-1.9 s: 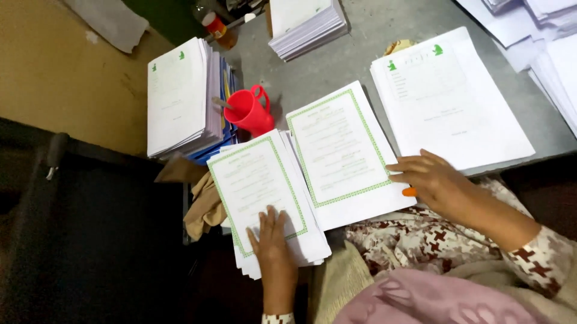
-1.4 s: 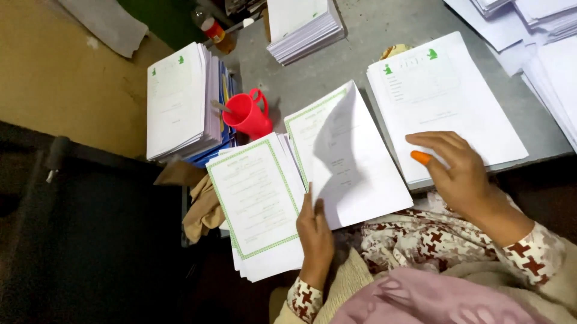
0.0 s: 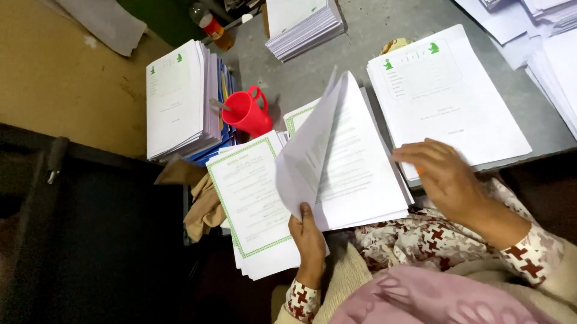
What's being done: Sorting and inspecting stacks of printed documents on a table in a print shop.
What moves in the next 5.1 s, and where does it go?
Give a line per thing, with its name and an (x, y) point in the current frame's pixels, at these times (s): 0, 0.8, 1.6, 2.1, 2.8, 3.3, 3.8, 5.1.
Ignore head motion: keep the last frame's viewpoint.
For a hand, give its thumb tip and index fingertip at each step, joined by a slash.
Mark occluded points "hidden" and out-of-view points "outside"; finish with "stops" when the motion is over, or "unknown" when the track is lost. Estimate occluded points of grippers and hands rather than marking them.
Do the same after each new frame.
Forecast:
green-bordered booklet: (334, 155) (326, 156) (317, 164) (301, 161) (299, 163) (338, 168) (257, 208) (251, 210)
white folded insert with green logos: (447, 102) (447, 102) (446, 111) (476, 139) (384, 137) hidden hidden hidden
left hand: (301, 204)/(314, 202) (300, 206)/(312, 205) (282, 208)/(292, 222) (276, 204)/(292, 215) (289, 211)/(309, 207) (316, 226)/(316, 196) (256, 252)/(251, 232) (324, 213)/(322, 185)
right hand: (427, 170)/(399, 157) (385, 187)/(377, 186) (480, 145)/(522, 106) (530, 169)/(545, 172) (436, 176)/(442, 145) (394, 210)/(394, 170) (371, 202)/(349, 191) (385, 171)/(370, 159)

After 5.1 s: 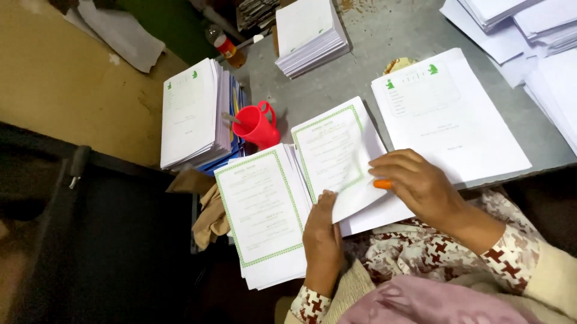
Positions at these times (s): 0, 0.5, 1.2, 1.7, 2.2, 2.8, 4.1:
green-bordered booklet: (341, 159) (322, 164) (341, 166) (329, 165) (346, 164) (315, 173) (358, 171)
white folded insert with green logos: (447, 120) (447, 120) (447, 120) (447, 120) (447, 120) (468, 156) hidden
left hand: (330, 221)/(328, 193) (291, 219)/(300, 230) (316, 216)/(324, 210) (308, 222)/(318, 234) (324, 225)/(321, 193) (288, 216)/(295, 218) (316, 238)/(335, 205)
right hand: (389, 179)/(375, 168) (413, 202)/(386, 192) (422, 169)/(405, 150) (395, 193)/(388, 192) (444, 156)/(451, 130) (512, 186)/(541, 176) (410, 204)/(409, 174)

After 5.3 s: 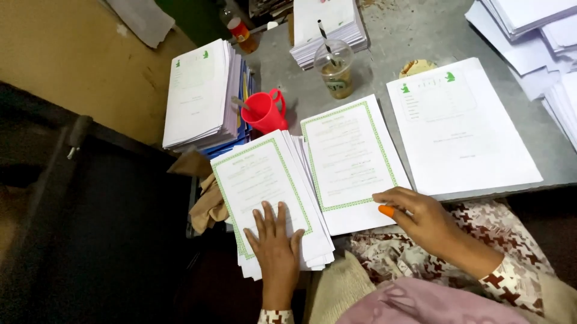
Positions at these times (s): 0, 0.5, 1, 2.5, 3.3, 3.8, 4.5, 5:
green-bordered booklet: (353, 162) (353, 162) (353, 162) (353, 162) (360, 154) (334, 160) (361, 158) (340, 162)
left hand: (297, 229)/(279, 204) (298, 230)/(286, 201) (366, 231)/(359, 200) (375, 226)/(362, 195) (338, 215)/(334, 179) (304, 207)/(323, 216) (337, 205)/(342, 181) (321, 205)/(334, 222)
right hand: (390, 212)/(374, 197) (409, 207)/(391, 190) (416, 208)/(393, 197) (424, 201)/(403, 189) (429, 175)/(417, 157) (423, 199)/(405, 187) (423, 174)/(405, 156) (424, 198)/(407, 193)

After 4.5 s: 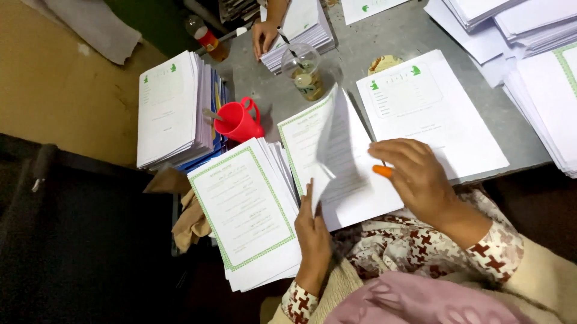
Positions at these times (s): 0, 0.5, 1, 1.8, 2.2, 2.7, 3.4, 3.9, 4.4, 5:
thick stack of green-bordered booklets: (246, 213) (246, 213) (246, 213) (246, 213) (246, 213) (246, 213) (246, 213) (246, 213) (246, 213) (249, 238)
green-bordered booklet: (332, 157) (313, 163) (327, 151) (313, 172) (310, 169) (312, 175) (353, 174) (246, 213) (255, 236) (272, 235)
white folded insert with green logos: (429, 118) (429, 118) (429, 118) (455, 168) (473, 133) (440, 114) hidden hidden hidden hidden
left hand: (314, 207)/(317, 182) (299, 208)/(314, 223) (332, 216)/(330, 181) (287, 211)/(313, 217) (293, 209)/(316, 220) (304, 210)/(323, 227) (307, 231)/(332, 215) (233, 246)/(198, 231) (231, 249)/(210, 247) (251, 252)/(251, 241)
right hand: (393, 168)/(372, 153) (400, 190)/(383, 186) (367, 175)/(356, 167) (490, 198)/(534, 173) (525, 175)/(529, 161) (484, 150)/(494, 105) (400, 200)/(407, 160) (319, 225)/(308, 192) (391, 211)/(388, 225) (393, 198)/(387, 191)

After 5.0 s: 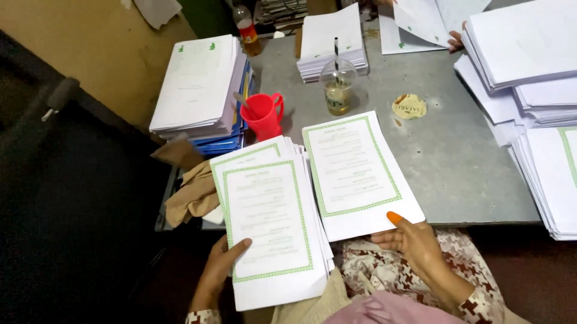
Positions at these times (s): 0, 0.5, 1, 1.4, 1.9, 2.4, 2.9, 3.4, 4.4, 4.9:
thick stack of green-bordered booklets: (271, 219) (292, 221) (301, 230) (304, 225) (304, 219) (365, 280) (356, 235) (336, 231) (328, 130) (338, 185)
thin stack of green-bordered booklets: (359, 175) (445, 167) stops
green-bordered booklet: (272, 229) (296, 232) (302, 233) (306, 231) (304, 226) hidden hidden hidden hidden hidden
left hand: (248, 242)/(246, 232) (280, 245)/(273, 225) (287, 240)/(284, 224) (293, 247)/(282, 227) (292, 244)/(279, 225) (304, 263)/(316, 261) (282, 215)/(269, 207) (321, 268)/(297, 242) (305, 212)/(262, 183) (305, 188)/(262, 147)
right hand: (397, 221)/(389, 215) (473, 229)/(458, 258) (368, 230)/(360, 216) (365, 236)/(356, 213) (378, 240)/(367, 250) (411, 209)/(357, 227) (391, 234)/(372, 192) (378, 237)/(369, 237) (366, 207)/(373, 190) (376, 158)/(379, 128)

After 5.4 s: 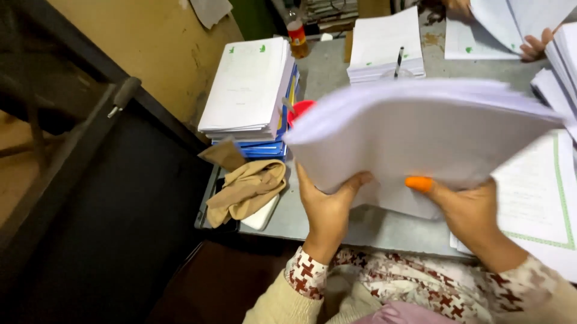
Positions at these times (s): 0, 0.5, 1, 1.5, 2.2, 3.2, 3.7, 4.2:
thick stack of green-bordered booklets: (415, 144) (395, 171) (403, 163) (406, 146) (405, 172) (389, 166) (387, 159) (382, 168)
left hand: (369, 174)/(315, 142) (360, 196)/(332, 163) (366, 206)/(317, 155) (354, 193)/(332, 167) (363, 201)/(342, 174) (368, 202)/(304, 150) (357, 179)/(329, 159) (361, 205)/(327, 173)
right hand: (409, 186)/(419, 169) (410, 199)/(435, 166) (403, 201)/(421, 163) (421, 197)/(441, 168) (409, 204)/(424, 181) (397, 194)/(412, 154) (394, 197)/(405, 176) (395, 206)/(409, 176)

